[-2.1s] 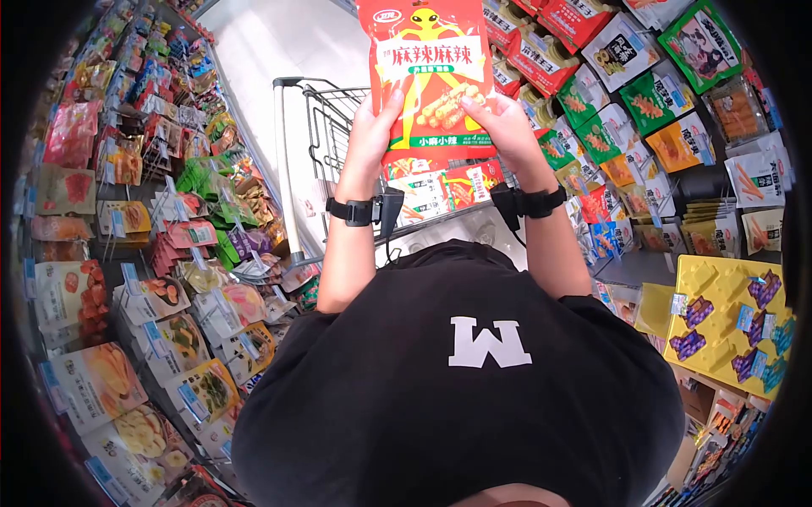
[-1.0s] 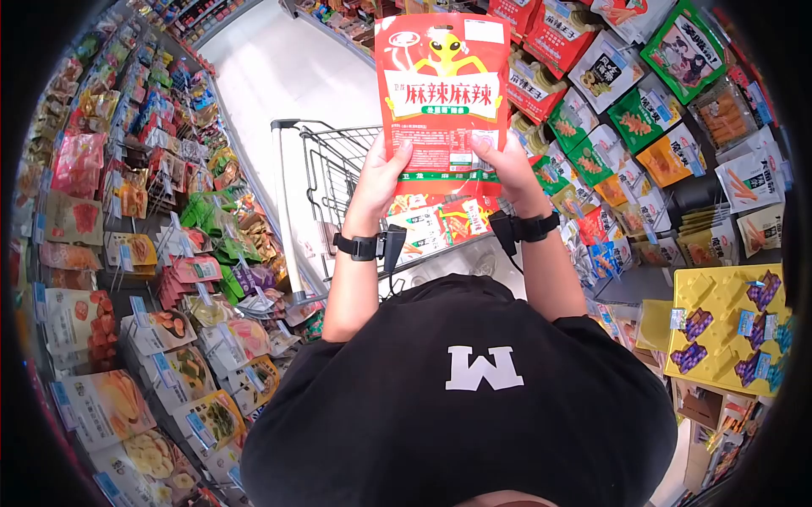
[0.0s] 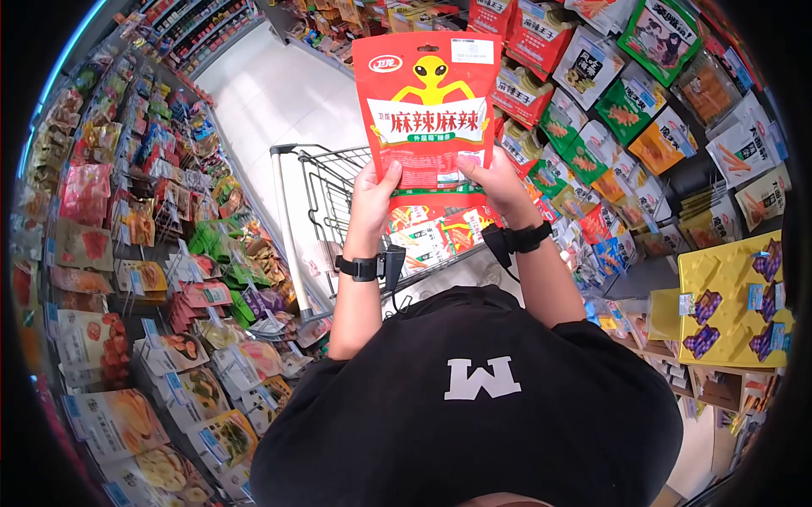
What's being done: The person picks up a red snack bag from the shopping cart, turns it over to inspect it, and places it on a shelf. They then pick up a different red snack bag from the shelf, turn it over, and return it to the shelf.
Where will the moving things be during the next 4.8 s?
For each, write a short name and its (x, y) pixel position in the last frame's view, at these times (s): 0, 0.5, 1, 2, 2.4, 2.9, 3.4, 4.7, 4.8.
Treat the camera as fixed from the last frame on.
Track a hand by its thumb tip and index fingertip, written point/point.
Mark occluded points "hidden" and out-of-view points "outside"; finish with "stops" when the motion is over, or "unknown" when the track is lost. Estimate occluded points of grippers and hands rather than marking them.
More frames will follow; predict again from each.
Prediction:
red snack bag with yellow alien: (428, 124) (433, 123) (439, 129) (430, 125) (452, 118) (546, 108) (594, 100) (688, 16) (682, 14)
right hand: (458, 157)/(452, 142) (469, 152)/(462, 136) (473, 152)/(466, 137) (482, 161)/(482, 158) (499, 154)/(501, 149) (577, 153)/(579, 145) (614, 150)/(617, 129) (712, 48)/(707, 37) (705, 46)/(701, 36)

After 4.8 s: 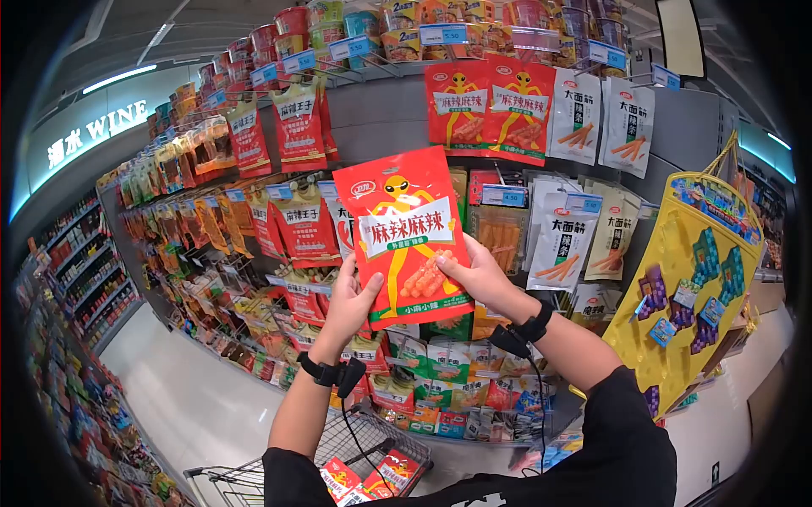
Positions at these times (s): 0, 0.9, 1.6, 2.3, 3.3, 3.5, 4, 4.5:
red snack bag with yellow alien: (406, 240) (375, 256) (365, 238) (346, 226) (373, 219) (380, 154) (364, 123) (345, 115)
left hand: (381, 272)/(372, 248) (354, 289)/(339, 269) (344, 273)/(336, 254) (323, 255)/(321, 236) (354, 210)/(353, 193) (369, 165)/(352, 148) (338, 131)/(342, 126) (322, 122)/(312, 105)
right hand: (440, 256)/(437, 236) (409, 267)/(399, 246) (398, 250)/(391, 229) (376, 225)/(371, 218) (400, 190)/(390, 192) (416, 151)/(405, 148) (396, 113)/(388, 117) (371, 106)/(368, 111)

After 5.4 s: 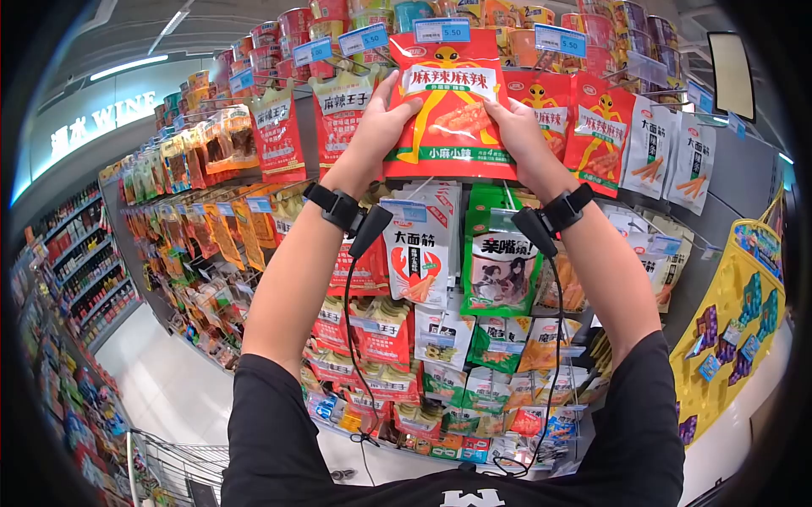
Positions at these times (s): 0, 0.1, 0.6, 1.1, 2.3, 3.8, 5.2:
red snack bag with yellow alien: (448, 101) (448, 101) (446, 93) (445, 99) (456, 120) hidden hidden
left hand: (420, 101)/(401, 80) (419, 99)/(398, 76) (418, 85)/(401, 65) (419, 94)/(402, 70) (423, 141)/(407, 131) outside (259, 490)/(273, 493)
right hand: (488, 101)/(478, 105) (489, 98)/(479, 103) (475, 52)/(492, 55) (472, 35)/(489, 42) (481, 74)/(497, 75) outside (249, 472)/(248, 475)

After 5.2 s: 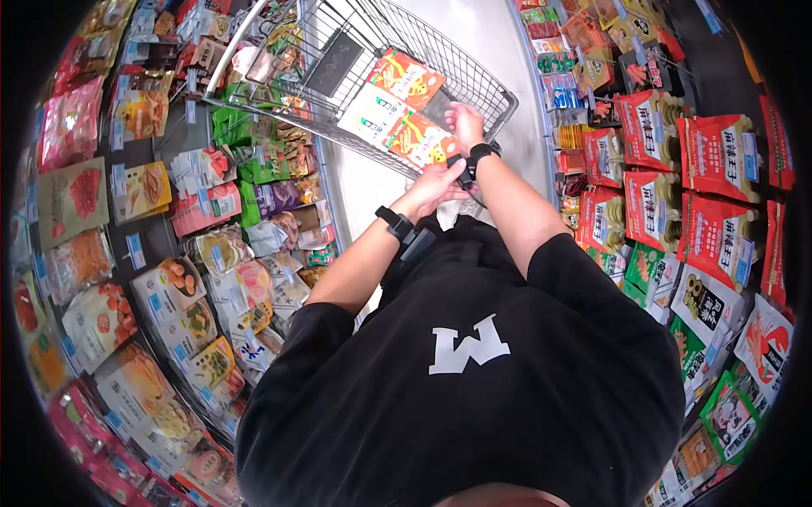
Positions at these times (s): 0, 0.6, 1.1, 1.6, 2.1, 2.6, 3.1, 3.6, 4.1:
red snack bag with yellow alien: (422, 142) (422, 142) (426, 146) (426, 150) (423, 116) (436, 55) (395, 3) (409, 4) (417, 8)
left hand: (463, 161)/(471, 173) (394, 129)/(401, 137) (390, 100)/(395, 105) (403, 126)/(400, 127) (395, 95)/(398, 97) (376, 66)/(387, 58) (352, 42)/(363, 30) (313, 36)/(350, 23) (368, 31)/(375, 15)
right hand: (457, 105)/(451, 104) (449, 134)/(448, 136) (447, 150)/(448, 153) (444, 163)/(453, 168) (454, 129)/(454, 130) (494, 35)/(491, 34) outside (435, 7)/outside (443, 16)/(450, 13)

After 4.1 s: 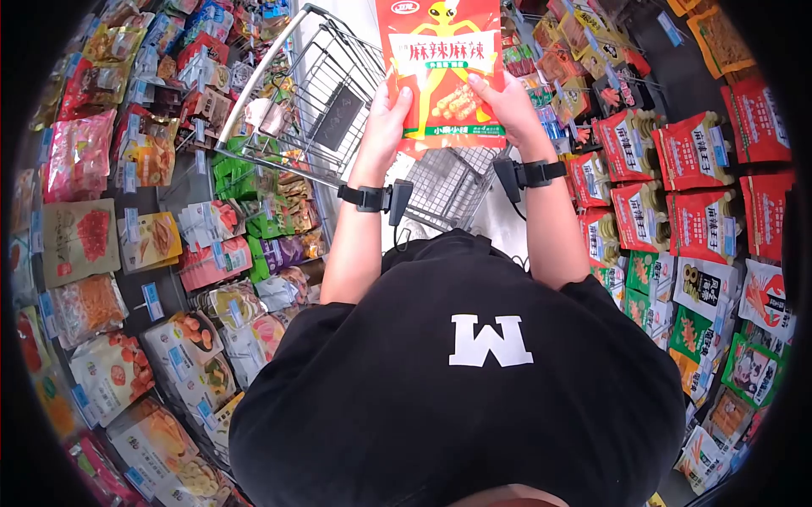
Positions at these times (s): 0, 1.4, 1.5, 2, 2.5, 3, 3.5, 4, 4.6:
red snack bag with yellow alien: (444, 67) (472, 53) (466, 57) (462, 59) (459, 63) (462, 64) (464, 67) (457, 68) (501, 59)
left hand: (408, 88)/(408, 73) (427, 86)/(414, 60) (416, 81)/(397, 56) (414, 82)/(418, 62) (413, 83)/(419, 67) (416, 82)/(423, 67) (419, 86)/(426, 70) (420, 87)/(421, 71) (464, 82)/(463, 65)
right hand: (470, 76)/(470, 71) (500, 67)/(486, 66) (502, 70)/(486, 69) (498, 72)/(483, 70) (496, 75)/(484, 73) (497, 70)/(485, 75) (498, 73)/(484, 76) (495, 71)/(496, 60) (504, 88)/(521, 64)

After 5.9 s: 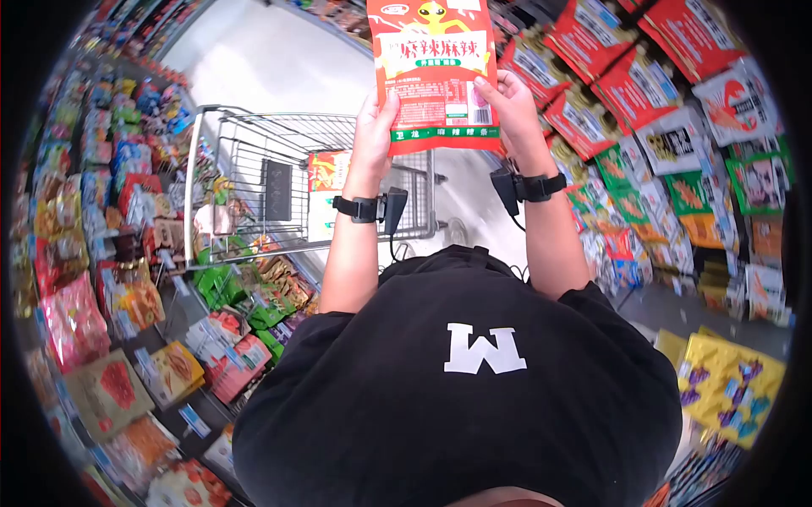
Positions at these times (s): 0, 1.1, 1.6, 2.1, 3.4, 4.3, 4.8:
red snack bag with yellow alien: (435, 70) (694, 269) (724, 267) hidden hidden hidden hidden
left hand: (394, 95)/(401, 81) (665, 284)/(672, 273) (709, 255)/(705, 248) unknown
right hand: (478, 81)/(480, 77) (689, 288)/(683, 272) (720, 299)/(719, 282) unknown

